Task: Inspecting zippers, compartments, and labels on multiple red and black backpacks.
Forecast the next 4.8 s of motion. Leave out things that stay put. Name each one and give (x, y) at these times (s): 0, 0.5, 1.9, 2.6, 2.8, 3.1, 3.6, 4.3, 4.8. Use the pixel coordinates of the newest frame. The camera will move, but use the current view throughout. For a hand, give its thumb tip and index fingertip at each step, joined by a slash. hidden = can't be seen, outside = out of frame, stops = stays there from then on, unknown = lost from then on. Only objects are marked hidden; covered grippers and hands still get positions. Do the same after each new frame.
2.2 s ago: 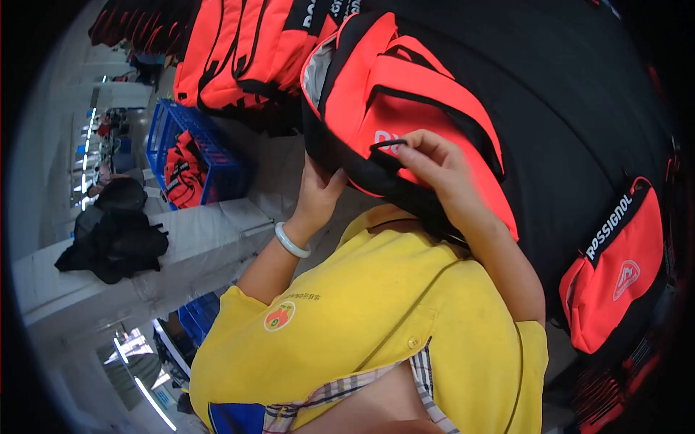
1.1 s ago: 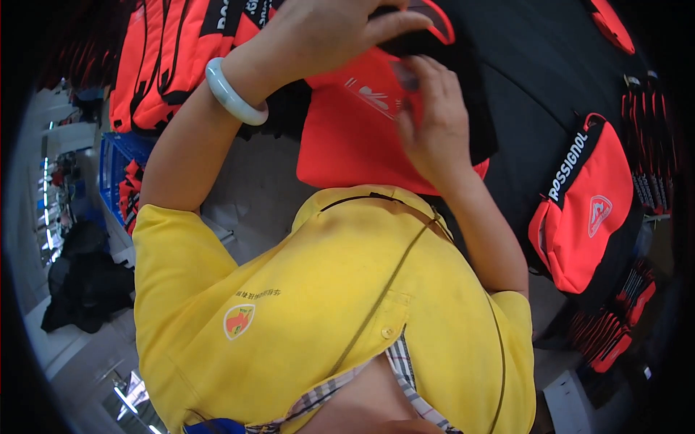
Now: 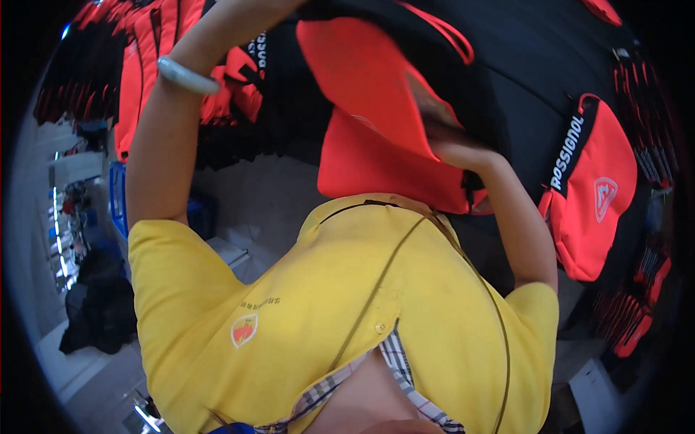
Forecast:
red and black backpack: (396, 114) (423, 97) (469, 151) (460, 152) (458, 152) (457, 156) (464, 127) (508, 42) (427, 117)
left hand: outside (377, 106)/(374, 96) (381, 129)/(404, 98) (364, 165)/(388, 135) (366, 168)/(387, 139) (374, 168)/(397, 138) (398, 92)/(452, 58) (451, 128)/(438, 119) (409, 88)/(400, 107)
right hand: (409, 136)/(398, 122) (415, 174)/(407, 135) (425, 136)/(434, 120) (390, 182)/(392, 163) (391, 190)/(393, 182) (404, 185)/(419, 185) (510, 9)/(507, 2) unknown

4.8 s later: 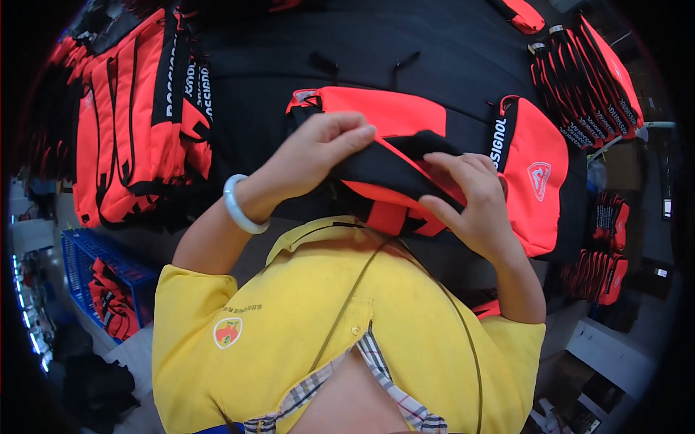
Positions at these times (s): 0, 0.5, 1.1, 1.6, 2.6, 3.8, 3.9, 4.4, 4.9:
red and black backpack: (386, 152) (386, 105) (390, 101) (322, 119) (309, 151) (259, 155) (272, 161) (286, 160) (280, 158)
small black thread snips: hidden hidden hidden hidden hidden hidden (455, 212) (322, 163) (328, 155)
left hand: (372, 130)/(363, 146) (206, 4)/(226, 7) (303, 75)/(308, 56) (262, 85)/(260, 60) (273, 111)/(275, 98) (241, 108)/(249, 126) (261, 117)/(267, 137) (278, 126)/(287, 150) (293, 143)/(296, 157)
right hand: (426, 202)/(436, 165) (537, 112)/(522, 108) (529, 61)/(517, 62) (328, 162)/(326, 136) (350, 207)/(342, 198) (429, 263)/(430, 252) (452, 225)/(454, 208) (328, 177)/(344, 156) (327, 170)/(346, 150)

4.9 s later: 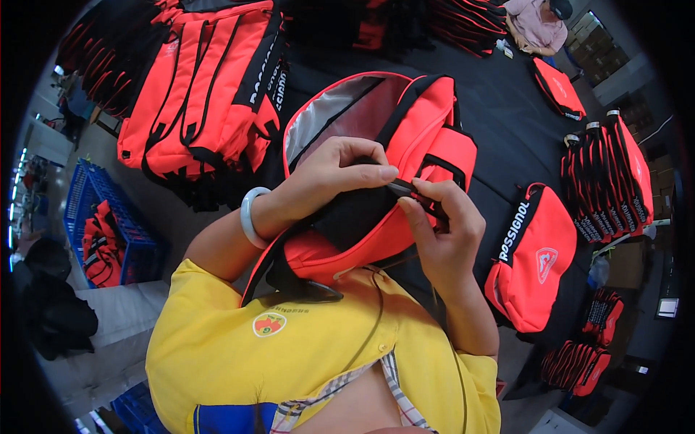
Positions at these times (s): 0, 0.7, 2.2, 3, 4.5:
red and black backpack: (375, 179) (398, 188) (458, 196) (431, 170) (398, 209)
small black thread snips: (406, 190) (443, 247) hidden hidden hidden
left hand: (391, 172)/(386, 183) (404, 153)/(400, 196) (447, 220)/(467, 209) (335, 60)/(354, 46) (213, 244)/(212, 237)
right hand: (402, 202)/(420, 191) (428, 254)/(442, 237) (586, 170)/(608, 150) (596, 144)/(607, 115) (436, 319)/(444, 316)

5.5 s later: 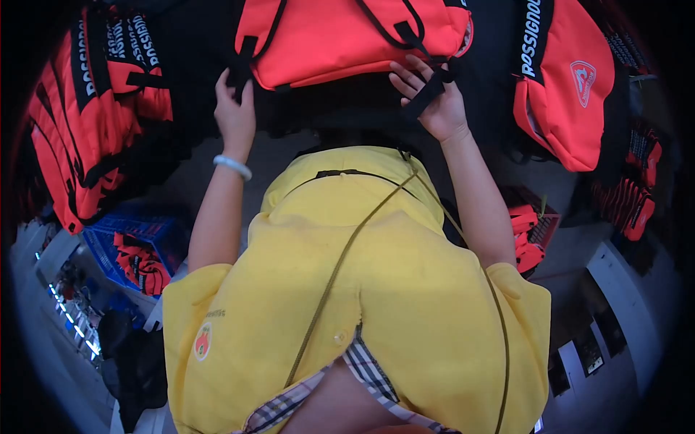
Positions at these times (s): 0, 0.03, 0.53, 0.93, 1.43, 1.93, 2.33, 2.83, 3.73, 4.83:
red and black backpack: (347, 33) (349, 33) (342, 37) (325, 21) (326, 15) (347, 12) (323, 14) (323, 14) (323, 14) (354, 29)
left hand: (252, 85)/(231, 72) (247, 92)/(229, 79) (232, 170)/(243, 169) (254, 177)/(277, 113) (256, 173)/(284, 104) (228, 184)/(221, 180) (162, 216)/(197, 209) unknown
right hand: (449, 65)/(410, 57) (449, 67)/(411, 60) (431, 96)/(405, 85) (431, 87)/(400, 77) (437, 99)/(414, 91) (461, 161)/(472, 152) (443, 84)/(443, 77) (397, 124)/(397, 116) (439, 77)/(438, 73) (445, 67)/(451, 62)

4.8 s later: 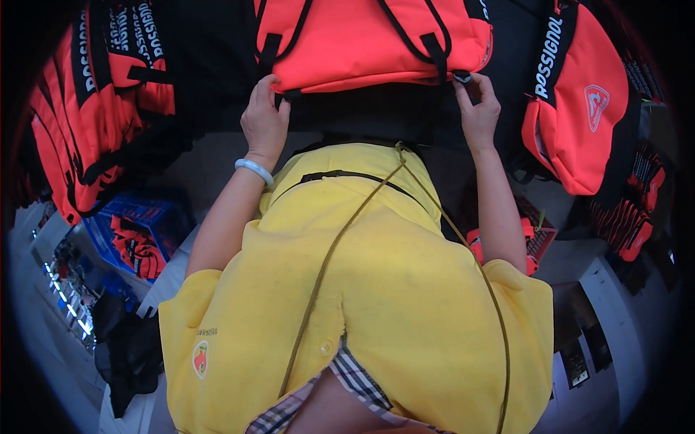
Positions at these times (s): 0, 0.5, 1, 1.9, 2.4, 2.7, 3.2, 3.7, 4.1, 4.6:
red and black backpack: (369, 38) (366, 33) (352, 28) (315, 4) (306, 12) (303, 10) (306, 24) (305, 22) (320, 22) (313, 32)
left hand: (282, 99)/(271, 81) (291, 93)/(291, 84) (253, 61)/(257, 58) (166, 56)/(181, 54) (194, 60)/(215, 61) (203, 76)/(223, 71) (214, 99)/(228, 86) (200, 100)/(212, 92) (209, 99)/(222, 91) (187, 107)/(198, 99)
right hand: (458, 82)/(465, 78) (472, 75)/(477, 67) (491, 69)/(485, 59) (459, 80)/(465, 77) (492, 74)/(489, 58) (516, 72)/(518, 57) (523, 69)/(523, 54) (518, 71)/(523, 60) (511, 76)/(515, 65) (493, 81)/(492, 52)

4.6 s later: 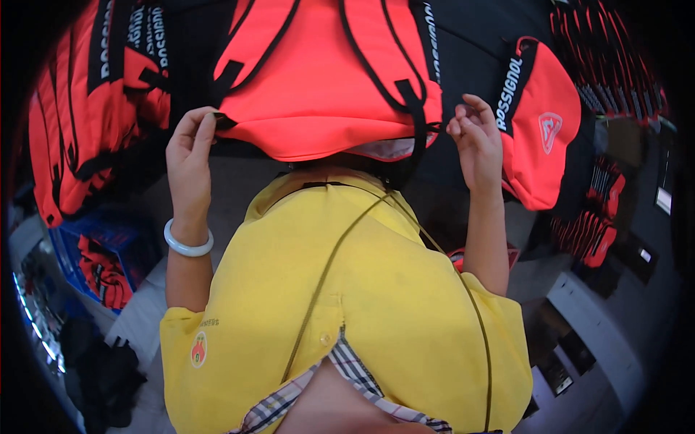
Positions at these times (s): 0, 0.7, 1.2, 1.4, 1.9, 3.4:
red and black backpack: (326, 71) (317, 49) (322, 64) (320, 70) (320, 70) (310, 61)
left hand: (210, 117)/(219, 112) (155, 73)/(166, 61) (238, 141)/(234, 123) (243, 164)/(237, 154) (233, 144)/(247, 147) (219, 143)/(191, 132)
right hand: (465, 119)/(466, 96) (432, 104)/(439, 86) (419, 127)/(417, 120) (416, 150)/(413, 146) (431, 130)/(409, 135) (394, 100)/(399, 90)

